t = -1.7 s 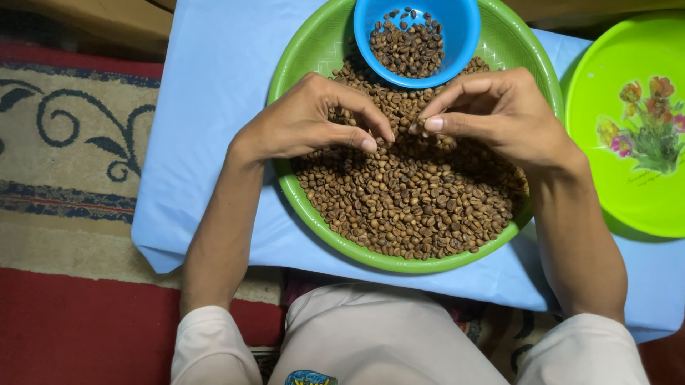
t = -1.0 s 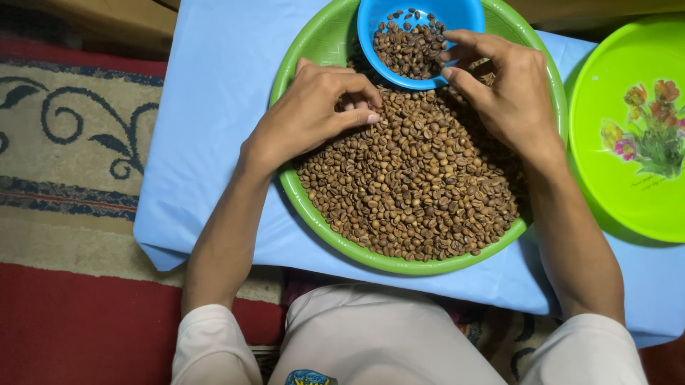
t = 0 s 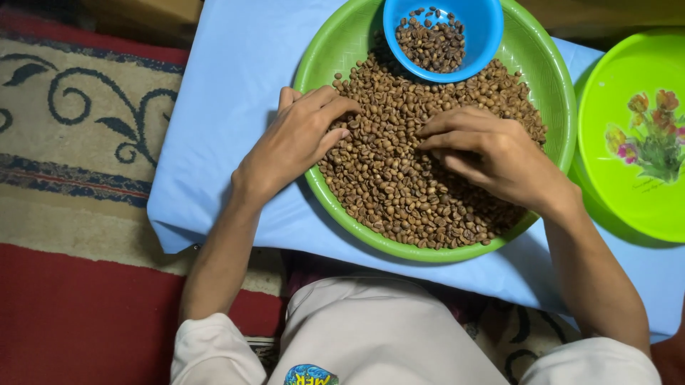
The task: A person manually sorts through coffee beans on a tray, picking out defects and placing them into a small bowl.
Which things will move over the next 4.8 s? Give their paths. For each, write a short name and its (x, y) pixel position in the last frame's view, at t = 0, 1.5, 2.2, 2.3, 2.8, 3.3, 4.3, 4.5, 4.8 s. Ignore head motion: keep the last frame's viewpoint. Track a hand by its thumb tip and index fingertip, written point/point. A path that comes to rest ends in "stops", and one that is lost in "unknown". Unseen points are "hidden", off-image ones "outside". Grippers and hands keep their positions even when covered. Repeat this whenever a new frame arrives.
left hand: (342, 134)/(355, 106) (370, 146)/(370, 141) (384, 162)/(390, 147) (384, 163)/(391, 146) (377, 149)/(383, 146) (378, 149)/(392, 128) (408, 182)/(417, 174) (406, 177)/(414, 170) (406, 172)/(413, 162)
right hand: (446, 165)/(425, 146) (440, 125)/(439, 118) (428, 161)/(421, 153) (428, 160)/(420, 152) (438, 141)/(438, 138) (447, 152)/(440, 127) (439, 182)/(433, 164) (437, 181)/(433, 162) (466, 156)/(463, 141)

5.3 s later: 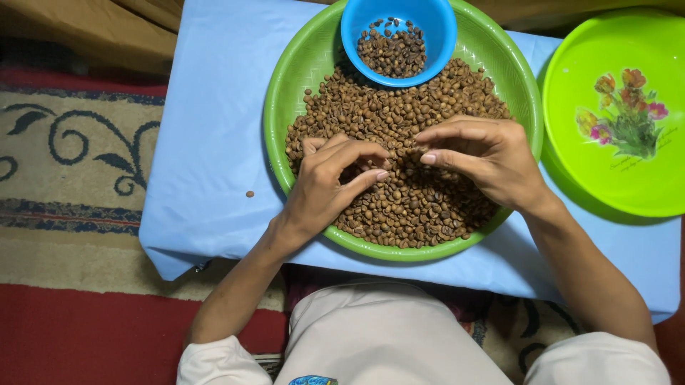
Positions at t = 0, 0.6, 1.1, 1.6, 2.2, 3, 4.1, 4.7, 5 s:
dark coffee bean: hidden hidden hidden hidden hidden hidden (347, 107) (390, 108) (405, 71)
left hand: (384, 172)/(389, 157) (390, 168)/(393, 158) (379, 158)/(390, 135) (358, 172)/(370, 157) (372, 197)/(375, 167) (347, 144)/(351, 132) (322, 130)/(322, 118) (356, 144)/(344, 119) (357, 111)/(361, 94)
right hand: (428, 159)/(420, 142) (424, 158)/(427, 167) (428, 158)/(421, 137) (400, 158)/(389, 141) (394, 186)/(392, 166) (380, 140)/(374, 130) (358, 112)/(353, 103) (391, 121)/(395, 101) (409, 76)/(412, 70)

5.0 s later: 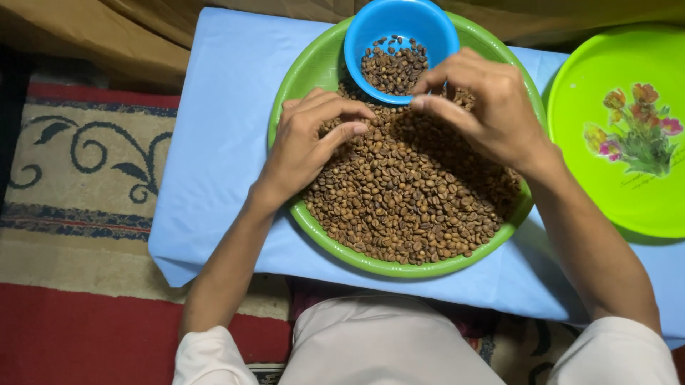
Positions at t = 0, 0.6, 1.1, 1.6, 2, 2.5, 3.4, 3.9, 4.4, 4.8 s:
left hand: (367, 133)/(370, 117) (303, 143)/(307, 119) (329, 171)/(312, 152) (362, 157)/(380, 147) (366, 150)/(390, 130) (371, 162)/(383, 138) (391, 179)/(402, 167) (388, 176)/(397, 162) (384, 168)/(387, 160) (358, 129)/(363, 124)
right hand: (416, 100)/(419, 95) (387, 128)/(378, 112) (321, 132)/(325, 120) (418, 160)/(416, 152) (457, 162)/(432, 153) (450, 179)/(430, 163) (444, 170)/(432, 152) (444, 167)/(432, 152) (441, 162)/(429, 148) (410, 141)/(405, 128)

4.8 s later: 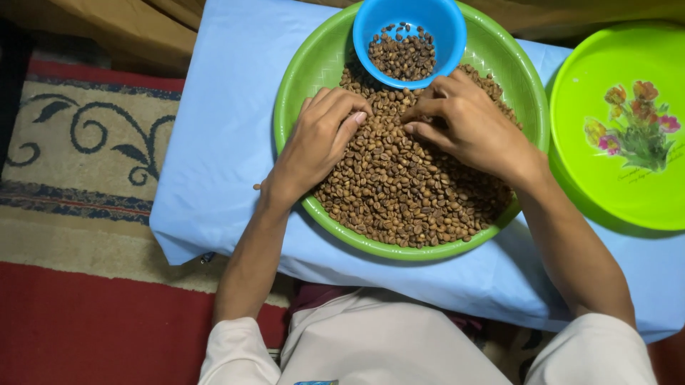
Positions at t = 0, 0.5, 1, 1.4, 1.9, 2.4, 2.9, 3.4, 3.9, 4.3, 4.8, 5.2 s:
left hand: (364, 118)/(368, 112) (376, 136)/(386, 133) (380, 138)/(389, 130) (368, 119)/(379, 123) (350, 124)/(361, 139) (313, 116)/(333, 127) (315, 124)/(311, 121) (329, 124)/(328, 127) (351, 126)/(362, 135) (361, 135)/(370, 136) (348, 129)/(349, 122) (350, 131)/(353, 123)
right hand: (414, 132)/(410, 119) (441, 124)/(434, 123) (437, 138)/(434, 123) (436, 117)/(429, 113) (401, 135)/(389, 123) (373, 140)/(362, 137) (347, 96)/(364, 84) (363, 140)/(354, 137) (442, 158)/(412, 150) (449, 168)/(413, 157) (379, 148)/(380, 143) (382, 152)/(375, 141)

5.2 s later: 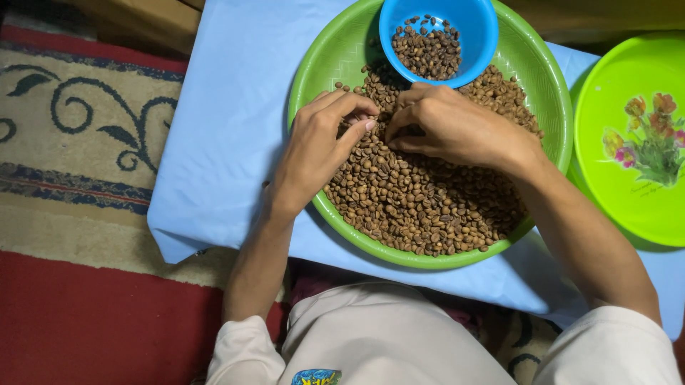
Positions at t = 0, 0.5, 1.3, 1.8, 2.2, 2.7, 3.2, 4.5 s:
dark coffee bean: (387, 142) (407, 124) (431, 92) hidden hidden hidden hidden hidden
left hand: (371, 122)/(375, 114) (380, 130)/(387, 121) (353, 118)/(358, 97) (348, 91)/(361, 73) (366, 98)/(363, 86) (394, 123)/(398, 119) (387, 119)/(424, 112) (406, 135)/(415, 130)
right hand: (400, 145)/(392, 133) (414, 127)/(410, 124) (439, 93)/(442, 89) (445, 109)/(442, 98) (439, 111)/(438, 100) (445, 111)/(441, 101) (457, 106)/(453, 95) (491, 142)/(479, 129)

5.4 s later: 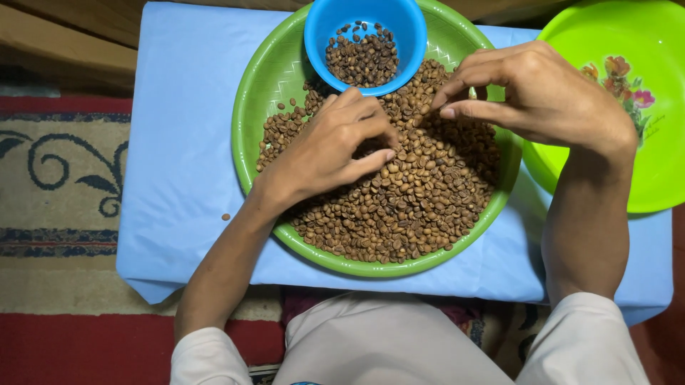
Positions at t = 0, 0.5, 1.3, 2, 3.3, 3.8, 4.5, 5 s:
left hand: (389, 153)/(389, 146) (361, 129)/(365, 123) (357, 94)/(350, 89) (343, 80)/(340, 78) (313, 88)/(322, 58) (344, 110)/(350, 106) (327, 128)/(351, 123) (316, 138)/(347, 126)
right hand: (457, 118)/(443, 105) (428, 129)/(412, 117) (410, 81)/(406, 65) (395, 133)/(390, 121) (450, 63)/(446, 53) (427, 103)/(415, 95) (416, 161)/(396, 152) (415, 160)/(397, 145)

